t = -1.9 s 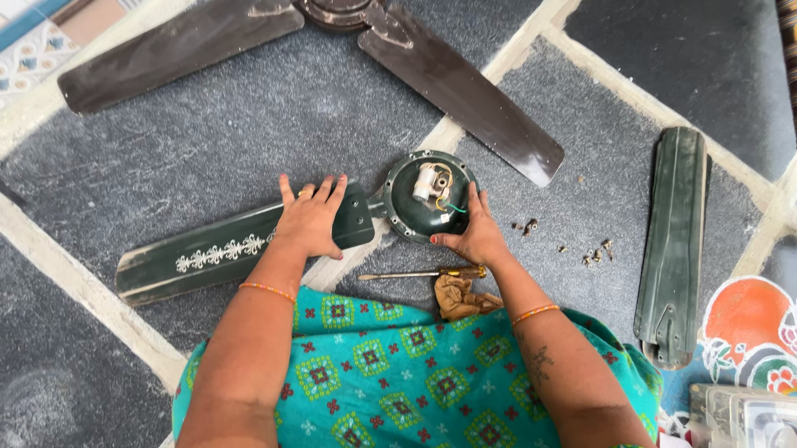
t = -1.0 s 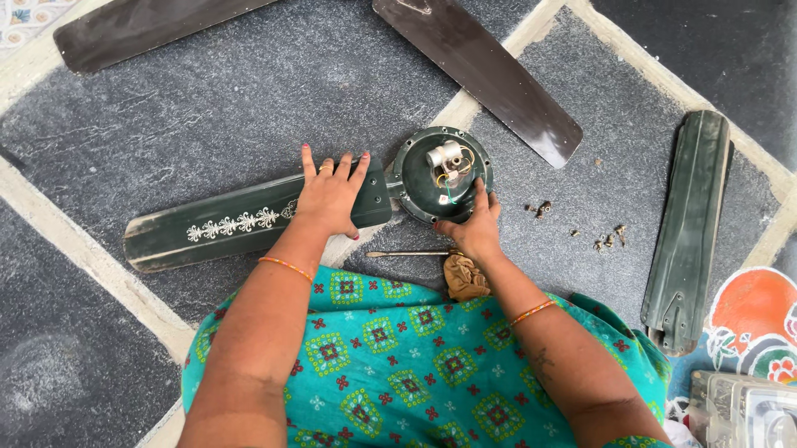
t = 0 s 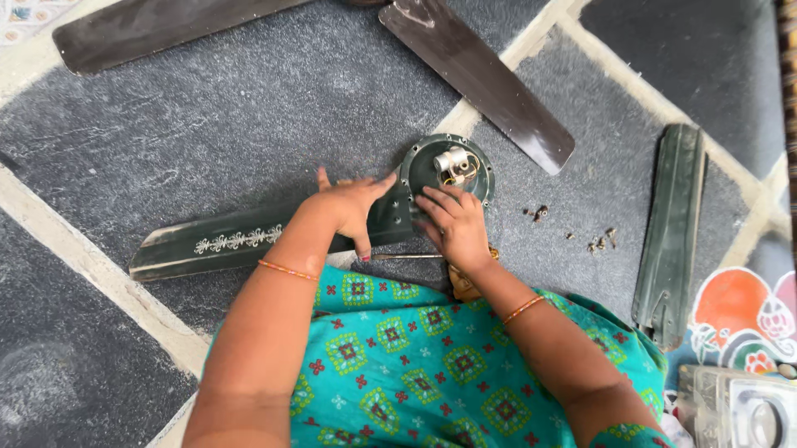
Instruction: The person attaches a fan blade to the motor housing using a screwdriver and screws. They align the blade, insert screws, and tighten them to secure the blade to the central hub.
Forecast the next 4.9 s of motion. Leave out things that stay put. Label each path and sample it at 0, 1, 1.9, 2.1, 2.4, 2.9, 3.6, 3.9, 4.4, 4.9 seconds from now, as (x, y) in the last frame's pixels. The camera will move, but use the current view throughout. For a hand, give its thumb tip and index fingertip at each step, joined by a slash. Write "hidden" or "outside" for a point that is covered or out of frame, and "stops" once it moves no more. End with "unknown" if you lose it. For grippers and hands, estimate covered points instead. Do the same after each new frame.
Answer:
green fan blade: (270, 236) (258, 204) (271, 220) (271, 219) (270, 221) (273, 226) (272, 231) (279, 224) (275, 230) (275, 230)
left hand: (361, 260)/(393, 173) (345, 228)/(373, 159) (368, 247)/(375, 161) (370, 248)/(374, 161) (371, 249)/(374, 161) (375, 250)/(374, 162) (382, 253)/(378, 163) (389, 249)/(375, 157) (377, 217)/(335, 128) (386, 226)/(334, 139)
right hand: (421, 224)/(418, 198) (430, 206)/(440, 198) (480, 237)/(484, 221) (480, 236)/(485, 218) (481, 234)/(488, 217) (482, 231)/(490, 214) (608, 191)/(613, 190) (590, 220)/(592, 217) (577, 233)/(581, 238) (574, 214)/(569, 216)

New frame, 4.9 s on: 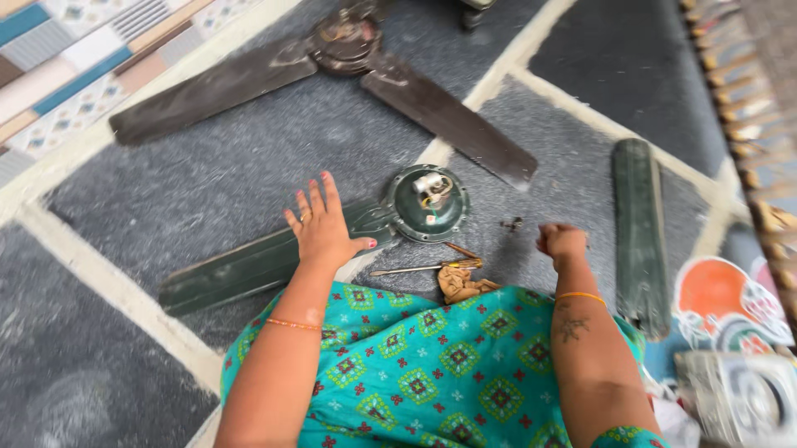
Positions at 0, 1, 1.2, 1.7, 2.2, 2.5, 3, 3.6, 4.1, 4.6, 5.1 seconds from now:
green fan blade: (268, 261) (268, 261) (268, 261) (268, 261) (268, 261) (271, 258) (282, 253) stops
small metal screw: hidden (522, 218) (520, 217) (526, 211) (522, 226) (485, 216) (433, 215) (413, 205) (404, 199) (401, 195) (406, 201)
left hand: (374, 245)/(321, 173) (378, 245)/(327, 180) (373, 251)/(327, 184) (386, 247)/(340, 179) (383, 227)/(339, 168) (379, 240)/(348, 172) (370, 261)/(357, 190) stops
right hand: (543, 223)/(540, 226) (532, 225)/(533, 212) (528, 223)/(530, 209) (541, 212)/(539, 200) (528, 226)/(534, 212) (489, 218)/(488, 212) (436, 219)/(436, 212) (418, 206)/(415, 202) (413, 200)/(407, 203) (404, 194)/(402, 194) (419, 201)/(413, 188)

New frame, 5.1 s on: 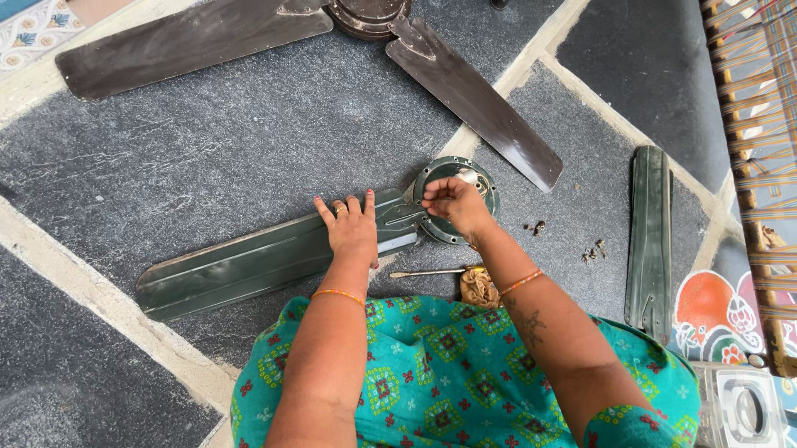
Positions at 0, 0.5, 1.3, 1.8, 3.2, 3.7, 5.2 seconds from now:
yellow-handled screwdriver: (446, 271) (446, 271) (446, 271) (446, 271) (479, 232) (476, 289) (490, 217)
right hand: (434, 204)/(429, 190) (430, 208)/(428, 199) (422, 206)/(422, 197) (424, 206)/(419, 201) (494, 216)/(486, 208) (463, 268)/(451, 244) (510, 233)/(506, 223)

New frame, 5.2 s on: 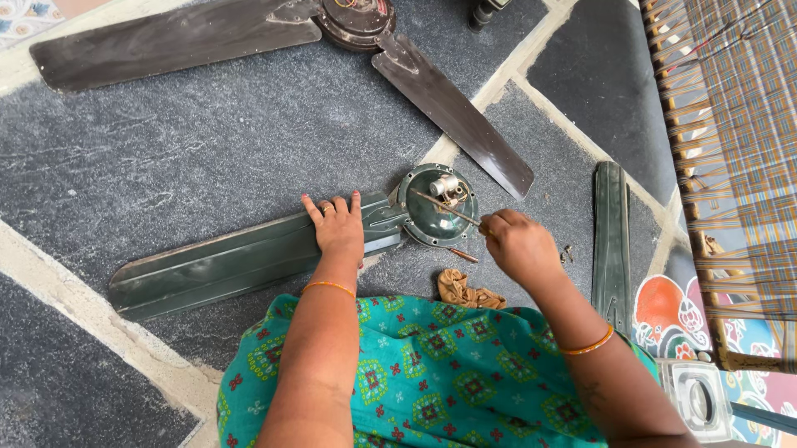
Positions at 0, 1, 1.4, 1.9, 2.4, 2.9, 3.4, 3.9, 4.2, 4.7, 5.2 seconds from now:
yellow-handled screwdriver: (470, 219) (443, 194) (442, 193) (437, 182) (440, 175) (436, 171) (437, 169) (434, 165) (436, 165) (432, 166) (429, 171)
right hand: (488, 235)/(484, 226) (465, 197)/(460, 195) (462, 198)/(456, 193) (458, 181)/(459, 179) (449, 168)/(456, 158) (436, 165)/(451, 143) (442, 152)/(473, 149) (447, 146)/(443, 125) (441, 144)/(455, 127) (432, 140)/(458, 137) (443, 157)/(432, 137)

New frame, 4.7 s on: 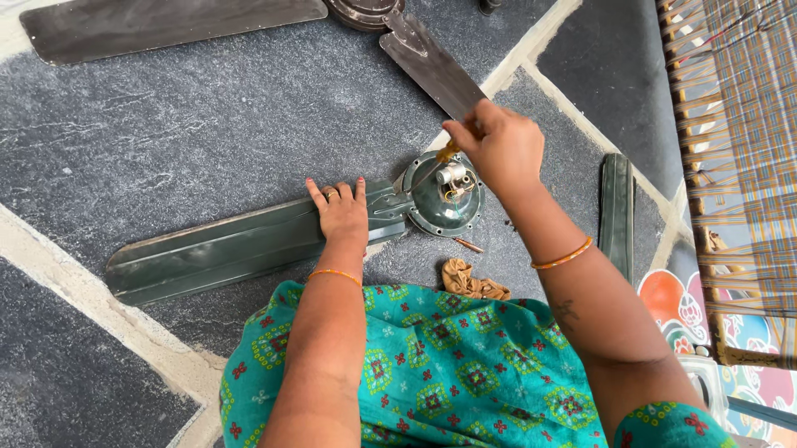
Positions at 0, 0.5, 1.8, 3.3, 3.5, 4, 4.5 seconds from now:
yellow-handled screwdriver: (445, 156) (437, 160) (449, 161) (440, 175) (451, 175) (491, 175) (484, 172)
right hand: (447, 128)/(473, 126) (458, 146)/(447, 124) (445, 135)/(470, 129) (430, 166)/(430, 152) (428, 153)/(427, 146) (436, 154)/(429, 147) (442, 156)/(438, 143)

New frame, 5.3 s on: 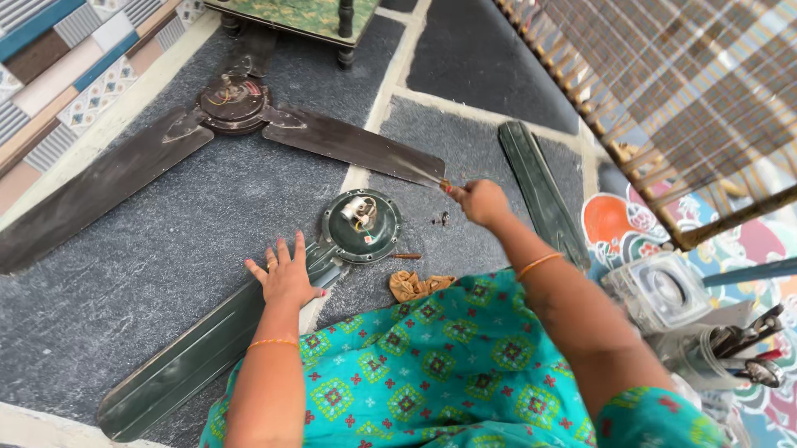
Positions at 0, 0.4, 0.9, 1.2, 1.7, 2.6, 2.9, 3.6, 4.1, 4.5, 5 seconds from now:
green fan blade: (214, 343) (229, 333) (229, 333) (229, 333) (229, 333) (229, 333) (229, 333) (229, 333) (229, 333) (229, 333) (199, 365)
yellow-handled screwdriver: (442, 185) (415, 231) (410, 235) (424, 248) stops
small metal screw: hidden hidden hidden hidden hidden hidden hidden hidden hidden (494, 233) (436, 221)
left hand: (325, 297)/(297, 234) (323, 291)/(278, 234) (326, 300)/(284, 251) (325, 293)/(277, 252) (330, 291)/(278, 252) (328, 302)/(272, 267) (329, 301)/(272, 267) (327, 302)/(271, 268) (327, 301)/(269, 267) (331, 300)/(276, 266) (332, 294)/(290, 264)
right hand: (444, 191)/(462, 200) (418, 236)/(434, 239) (423, 244)/(423, 241) (454, 207)/(451, 202) (505, 236)/(504, 231) (504, 241)/(504, 235) (503, 241)/(502, 236) (500, 243)/(501, 237) (499, 244)/(498, 240) (495, 229)/(497, 227) (441, 215)/(435, 215)

